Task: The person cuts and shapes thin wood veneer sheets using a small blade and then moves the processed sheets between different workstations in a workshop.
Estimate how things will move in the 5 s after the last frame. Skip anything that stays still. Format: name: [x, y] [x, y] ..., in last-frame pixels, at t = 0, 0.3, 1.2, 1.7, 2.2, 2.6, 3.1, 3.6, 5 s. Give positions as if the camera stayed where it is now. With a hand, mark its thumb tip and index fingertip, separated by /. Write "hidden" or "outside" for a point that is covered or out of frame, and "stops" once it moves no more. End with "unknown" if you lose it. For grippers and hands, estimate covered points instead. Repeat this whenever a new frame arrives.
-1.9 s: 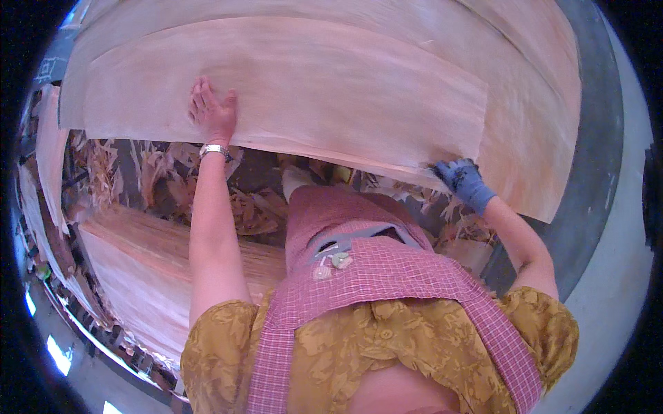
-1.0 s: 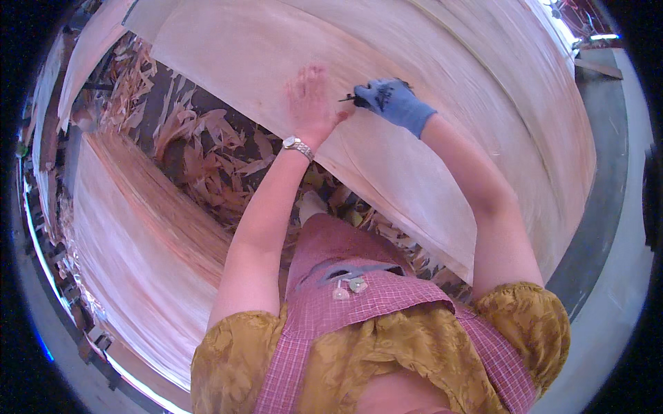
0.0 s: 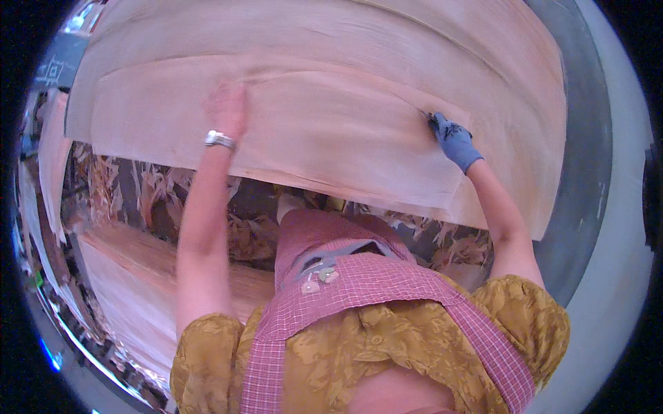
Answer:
small cutting blade: [430, 118] [428, 116] [437, 206] [341, 131] [345, 134] [345, 135] [347, 121] [344, 108] [125, 85]
narrow veneer sheet: [280, 119] [280, 119] [280, 119] [280, 119] [237, 131] [216, 152] [200, 98] outside [218, 0]
left hand: [239, 103]/[243, 82] [414, 135]/[420, 108] [416, 148]/[427, 125] [274, 76]/[271, 55] [204, 69]/[206, 66] [179, 123]/[185, 100] [154, 54]/[157, 52] outside unknown
right hand: [436, 125]/[437, 121] [436, 123]/[437, 119] [439, 222]/[445, 209] [359, 142]/[360, 132] [351, 139]/[357, 129] [353, 139]/[360, 131] [348, 129]/[352, 123] [344, 116]/[350, 117] [120, 92]/[127, 99]

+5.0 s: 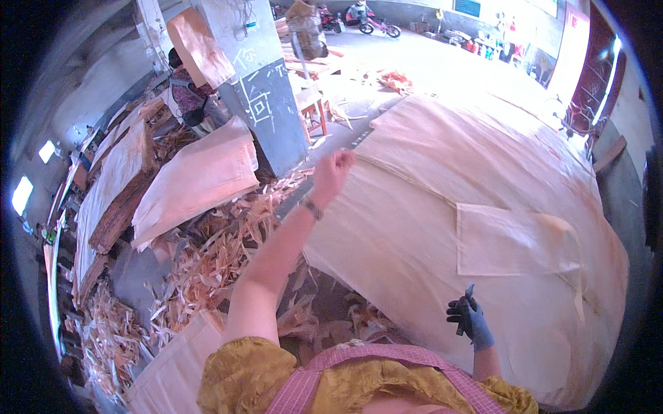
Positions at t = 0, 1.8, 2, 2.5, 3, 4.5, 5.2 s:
small cutting blade: [469, 293] [350, 128] [409, 222] [472, 372] [480, 383] [516, 398] [497, 410]
white tape strip: hidden [300, 155] [340, 231] [479, 346] [490, 358] [516, 394] [505, 402]
left hand: [352, 157]/[350, 160] [313, 79]/[337, 86] [383, 171]/[390, 195] [498, 325]/[494, 320] [507, 340]/[509, 333] [506, 394]/[516, 391] [506, 397]/[516, 394]
right hand: [465, 296]/[455, 301] [328, 129]/[332, 121] [379, 210]/[405, 196] [466, 366]/[467, 361] [474, 378]/[474, 377] [515, 405]/[519, 402] [495, 413]/[497, 411]

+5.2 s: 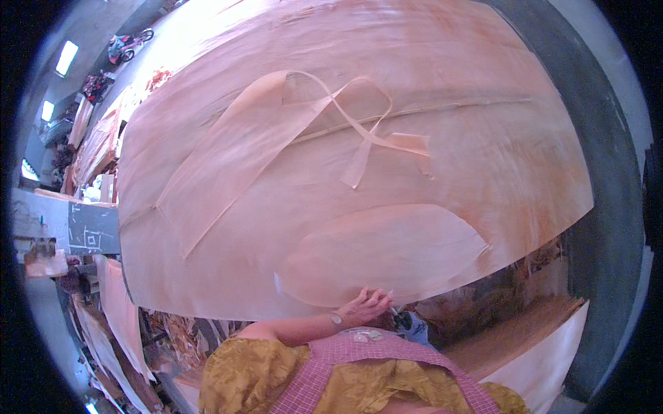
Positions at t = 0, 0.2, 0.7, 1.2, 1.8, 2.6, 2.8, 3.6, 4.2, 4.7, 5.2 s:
small cutting blade: [400, 317] [397, 312] [406, 312] [417, 317] [425, 219] [419, 205] [429, 228] [496, 266] [412, 304] [407, 300] [401, 296]
white tape strip: [394, 309] [389, 301] [393, 307] [402, 298] [415, 284] [404, 219] [412, 237] [476, 292] hidden hidden hidden
left hand: [377, 312]/[392, 302] [372, 312]/[389, 300] [375, 311]/[391, 300] [375, 313]/[391, 298] [382, 315]/[401, 297] [388, 226]/[397, 204] [385, 227]/[394, 206] [465, 270]/[473, 258] [373, 298]/[378, 285] [379, 310]/[390, 293] [379, 311]/[391, 294]
right hand: [398, 322]/[403, 316] [399, 320]/[400, 309] [398, 319]/[402, 314] [416, 324]/[418, 317] [412, 231]/[412, 227] [409, 217]/[409, 223] [421, 238]/[418, 242] [488, 272]/[489, 268] [408, 309]/[411, 302] [408, 306]/[410, 301] [397, 302]/[400, 296]

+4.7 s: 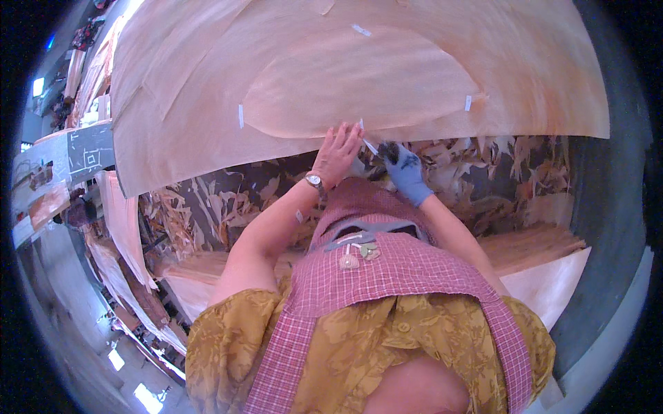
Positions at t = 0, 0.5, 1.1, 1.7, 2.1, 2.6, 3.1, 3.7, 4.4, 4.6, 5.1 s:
small cutting blade: [385, 149] [378, 142] [382, 142] [398, 142] [395, 143] [399, 137] [415, 139] [484, 57] [450, 63] [437, 65] [357, 53]
narrow veneer sheet: [192, 41] [192, 41] [192, 41] [192, 41] [192, 41] [192, 41] [192, 41] [192, 41] [192, 41] [192, 41] [162, 24]
large veneer sheet: [321, 16] [321, 16] [321, 16] [321, 16] [321, 16] [321, 16] [321, 16] [299, 12] [289, 69] [257, 69] [257, 69]
oval veneer patch: [357, 83] [357, 83] [357, 83] [357, 83] [357, 83] [357, 83] [357, 83] [356, 100] [410, 135] hidden hidden
left hand: [350, 153]/[362, 130] [350, 153]/[363, 132] [353, 152]/[363, 131] [361, 135]/[358, 118] [362, 123]/[354, 118] [363, 123]/[353, 119] [356, 119]/[350, 115] unknown
right hand: [385, 155]/[389, 151] [373, 148]/[378, 144] [383, 148]/[384, 142] [390, 149]/[391, 145] [389, 152]/[391, 142] [393, 139]/[399, 136] [408, 144]/[416, 130] [479, 65]/[487, 53] [523, 147]/[527, 135] [442, 71]/[437, 58] [375, 48]/[372, 42]

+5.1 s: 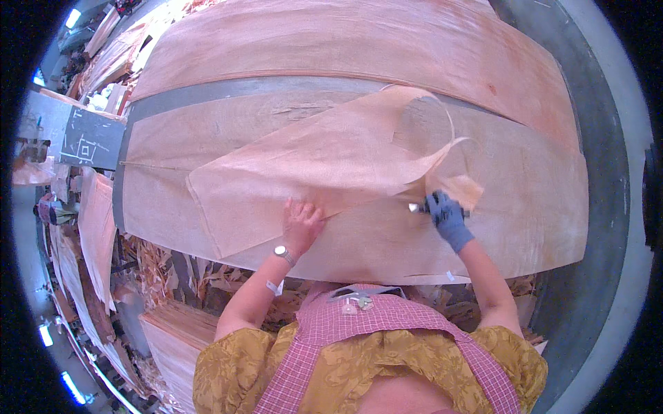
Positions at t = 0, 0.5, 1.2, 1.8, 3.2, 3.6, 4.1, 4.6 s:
small cutting blade: [418, 208] [411, 153] [484, 166] [504, 114] [464, 196] [462, 191] [375, 135] [257, 106]
narrow veneer sheet: [316, 160] [307, 169] [317, 185] [310, 64] [323, 152] [327, 152] [318, 148] [315, 159]
left hand: [321, 223]/[320, 209] [278, 175]/[262, 152] [250, 158]/[250, 154] [243, 88]/[260, 70] [269, 175]/[277, 157] [271, 175]/[277, 157] [274, 173]/[266, 148] [247, 125]/[235, 110]
right hand: [434, 209]/[433, 203] [415, 153]/[422, 130] [491, 170]/[489, 161] [516, 120]/[514, 104] [473, 197]/[471, 188] [460, 190]/[466, 174] [375, 135]/[386, 117] [262, 115]/[266, 108]

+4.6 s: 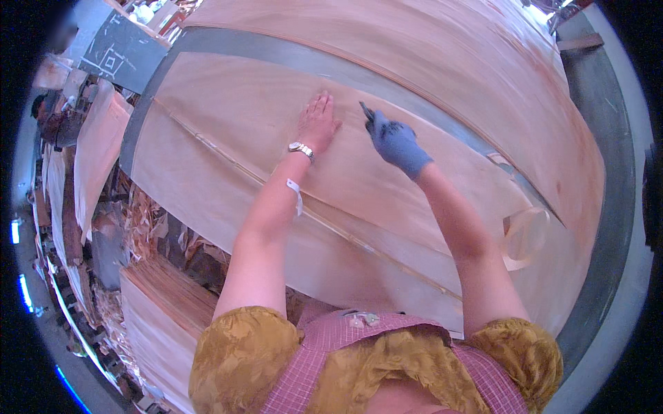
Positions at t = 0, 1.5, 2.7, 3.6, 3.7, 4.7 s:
small cutting blade: [367, 112] [424, 234] [476, 160] [493, 243] [493, 238] [499, 221]
narrow veneer sheet: [368, 166] [368, 166] [368, 166] [368, 166] [368, 166] [428, 167]
left hand: [338, 122]/[330, 98] [384, 162]/[382, 126] [465, 199]/[470, 160] [464, 195]/[469, 155] [464, 195]/[469, 154] [479, 175]/[466, 141]
right hand: [371, 126]/[376, 119] [432, 245]/[430, 236] [482, 171]/[482, 165] [498, 240]/[515, 229] [499, 232]/[516, 221] [489, 231]/[484, 230]

